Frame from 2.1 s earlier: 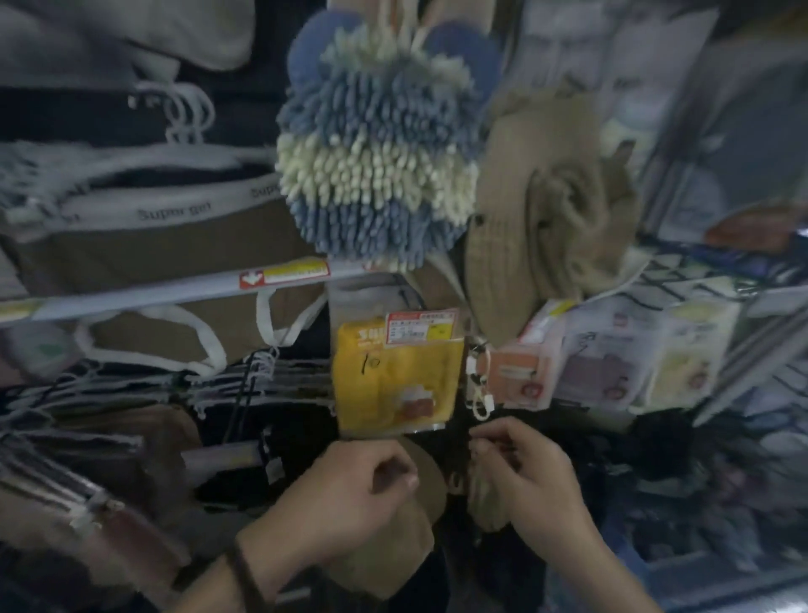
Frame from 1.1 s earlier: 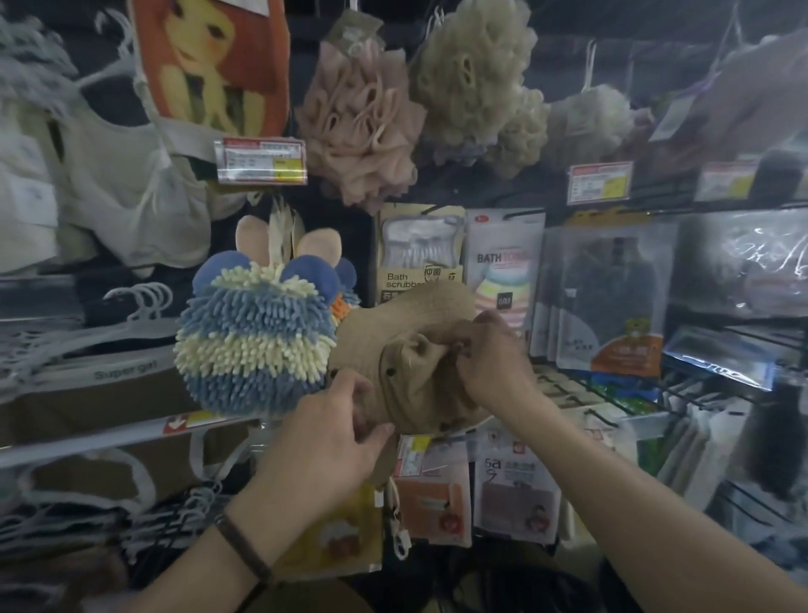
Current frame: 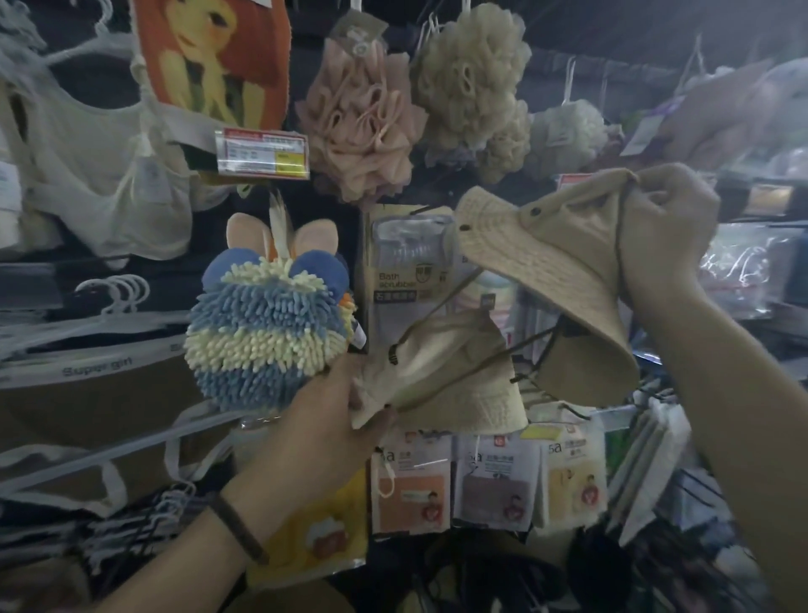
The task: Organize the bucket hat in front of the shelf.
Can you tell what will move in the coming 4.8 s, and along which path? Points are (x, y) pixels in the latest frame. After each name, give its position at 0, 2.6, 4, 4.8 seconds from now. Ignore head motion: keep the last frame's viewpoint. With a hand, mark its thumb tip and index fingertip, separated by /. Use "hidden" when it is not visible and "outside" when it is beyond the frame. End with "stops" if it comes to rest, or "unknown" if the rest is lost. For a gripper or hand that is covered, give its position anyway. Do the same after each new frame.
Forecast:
khaki bucket hat: (562, 272) hidden (523, 486) (523, 486)
cream bucket hat with black lettering: (442, 375) hidden outside outside

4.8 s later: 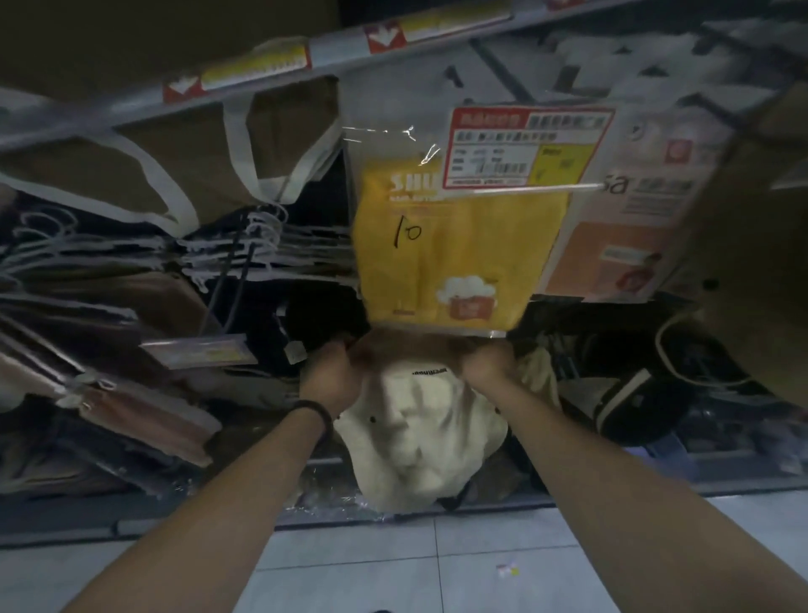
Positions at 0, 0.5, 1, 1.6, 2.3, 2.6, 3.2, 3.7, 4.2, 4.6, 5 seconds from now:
khaki bucket hat: (757, 291) (757, 291) (757, 291) outside outside (636, 519) (419, 477) (416, 428) (413, 429) (437, 492) (437, 492)
cream bucket hat with black lettering: (417, 427) (424, 432) (561, 536) (561, 536) (561, 536) (561, 536) hidden hidden hidden hidden hidden
left hand: (363, 354)/(358, 350) (394, 387)/(382, 380) (744, 387)/(743, 404) outside outside (709, 509)/(720, 488) (350, 423)/(359, 407) (361, 372)/(355, 371) (362, 390)/(355, 379) (502, 403)/(489, 406) outside
right hand: (456, 352)/(461, 357) (469, 375)/(466, 366) outside outside outside outside/(780, 463) (513, 401)/(511, 401) (476, 373)/(486, 365) (477, 380)/(474, 379) (604, 408)/(601, 381) outside

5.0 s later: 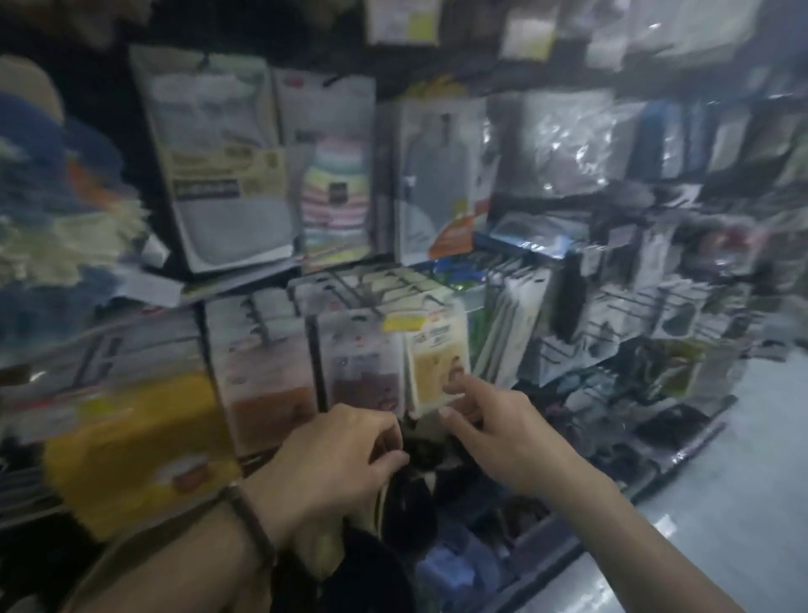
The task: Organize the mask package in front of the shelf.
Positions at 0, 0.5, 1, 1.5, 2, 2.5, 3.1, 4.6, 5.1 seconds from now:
blue package with dark green mask: (530, 234) (530, 234) (539, 233) (524, 243) (521, 246) (523, 243) (516, 248) (738, 187) (709, 177)
blue package with navy mask: hidden hidden hidden hidden hidden hidden hidden (734, 167) (710, 168)
left hand: (413, 450)/(398, 445) (578, 315)/(561, 319) (561, 229)/(548, 228) (538, 230)/(523, 225) (549, 239)/(524, 225) (551, 233)/(524, 224) (536, 230)/(525, 225) (754, 165)/(747, 159) (712, 159)/(714, 147)
right hand: (441, 404)/(443, 386) (604, 301)/(599, 288) (570, 242)/(570, 237) (567, 228)/(552, 225) (561, 235)/(551, 223) (572, 225)/(563, 216) (574, 230)/(579, 221) (771, 169)/(791, 138) (749, 155)/(757, 135)

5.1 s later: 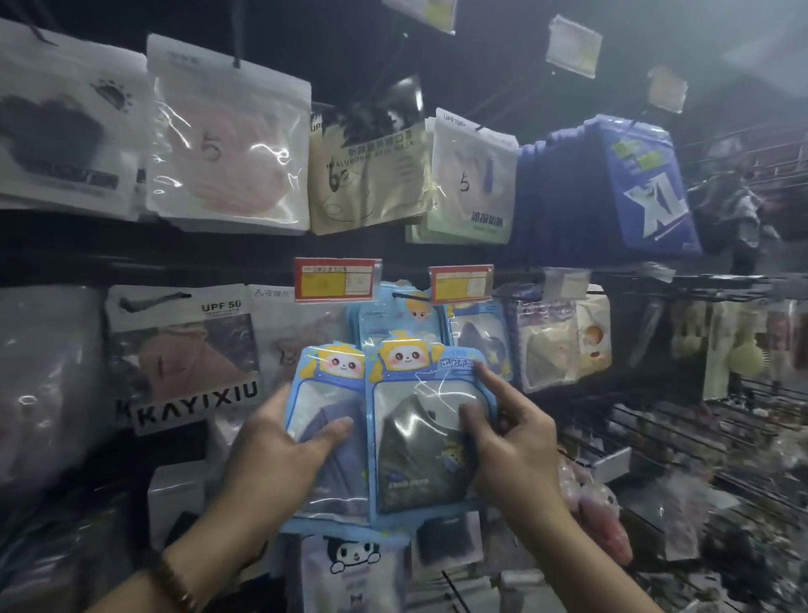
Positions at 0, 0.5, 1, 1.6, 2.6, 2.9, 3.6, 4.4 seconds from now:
blue package with dark green mask: (427, 432) (482, 400) (544, 360) (538, 360) (536, 334) hidden hidden hidden
blue package with navy mask: (331, 442) (399, 430) (477, 438) (481, 428) (491, 378) (520, 360) (533, 357) (486, 334)
left hand: (347, 420)/(339, 396) (411, 407)/(409, 325) (497, 388)/(546, 307) (504, 381)/(539, 298) (485, 364)/(496, 333) (523, 354)/(525, 316) (542, 367)/(547, 299) (477, 386)/(466, 361)
right hand: (465, 405)/(476, 365) (514, 380)/(525, 344) (565, 348)/(578, 314) (556, 342)/(558, 308) (547, 339)/(554, 312) (559, 366)/(573, 326) (568, 350)/(574, 312) (514, 359)/(527, 327)

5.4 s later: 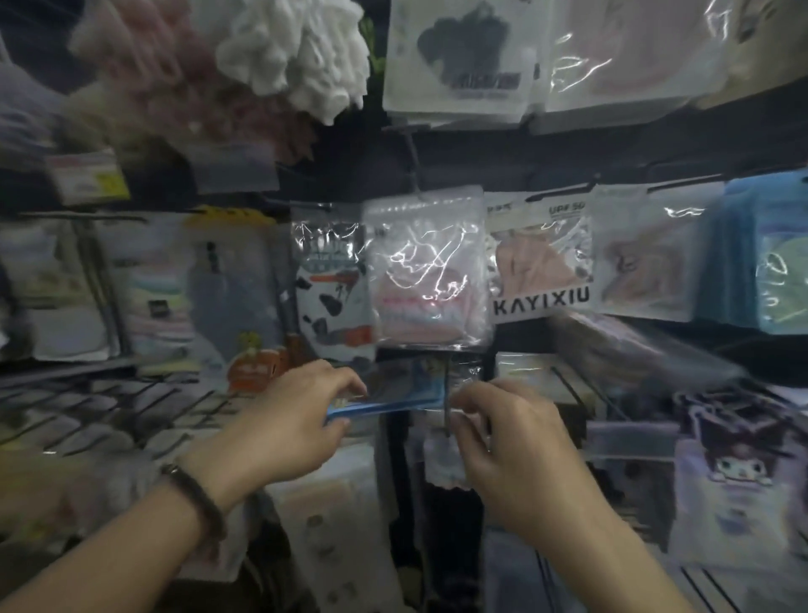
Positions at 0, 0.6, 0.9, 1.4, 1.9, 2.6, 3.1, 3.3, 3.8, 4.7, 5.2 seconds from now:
blue package with dark gray mask: (389, 389) (403, 382) (379, 367) (402, 342) (660, 377) outside outside outside outside outside hidden
left hand: (357, 419)/(369, 386) (366, 400)/(376, 394) (327, 368)/(361, 345) (343, 391)/(365, 346) (622, 363)/(560, 269) outside outside outside outside outside outside
right hand: (457, 415)/(449, 405) (452, 427)/(453, 406) (447, 426)/(442, 416) (373, 372)/(378, 352) (772, 349)/(724, 316) outside outside outside outside outside outside

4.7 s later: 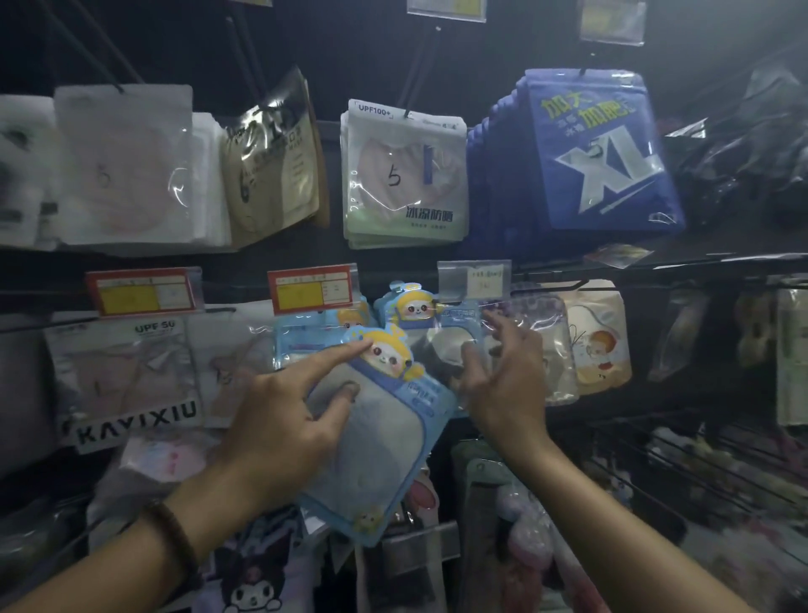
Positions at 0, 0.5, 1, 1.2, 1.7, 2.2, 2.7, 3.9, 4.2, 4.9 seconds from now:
blue package with light blue mask: (366, 436) (448, 380) (457, 377) (450, 371) (436, 362) stops
clear package with pink mask: (158, 461) (158, 461) (158, 461) (158, 461) (158, 461) (158, 461) (158, 461) (199, 479) (193, 469) (164, 407)
left hand: (351, 389)/(367, 341) (429, 361)/(427, 315) (436, 369)/(431, 303) (428, 372)/(421, 300) (389, 394)/(388, 365) (217, 600)/(221, 582) (56, 508)/(78, 470) (157, 486)/(188, 473) (156, 446)/(167, 450) (97, 408)/(127, 384)
right hand: (466, 344)/(484, 313) (495, 358)/(508, 311) (500, 343)/(500, 302) (464, 352)/(479, 302) (460, 368)/(477, 322) outside/(323, 598) outside/(116, 606) (158, 562)/(132, 578) (162, 564)/(129, 582) (200, 491)/(208, 451)

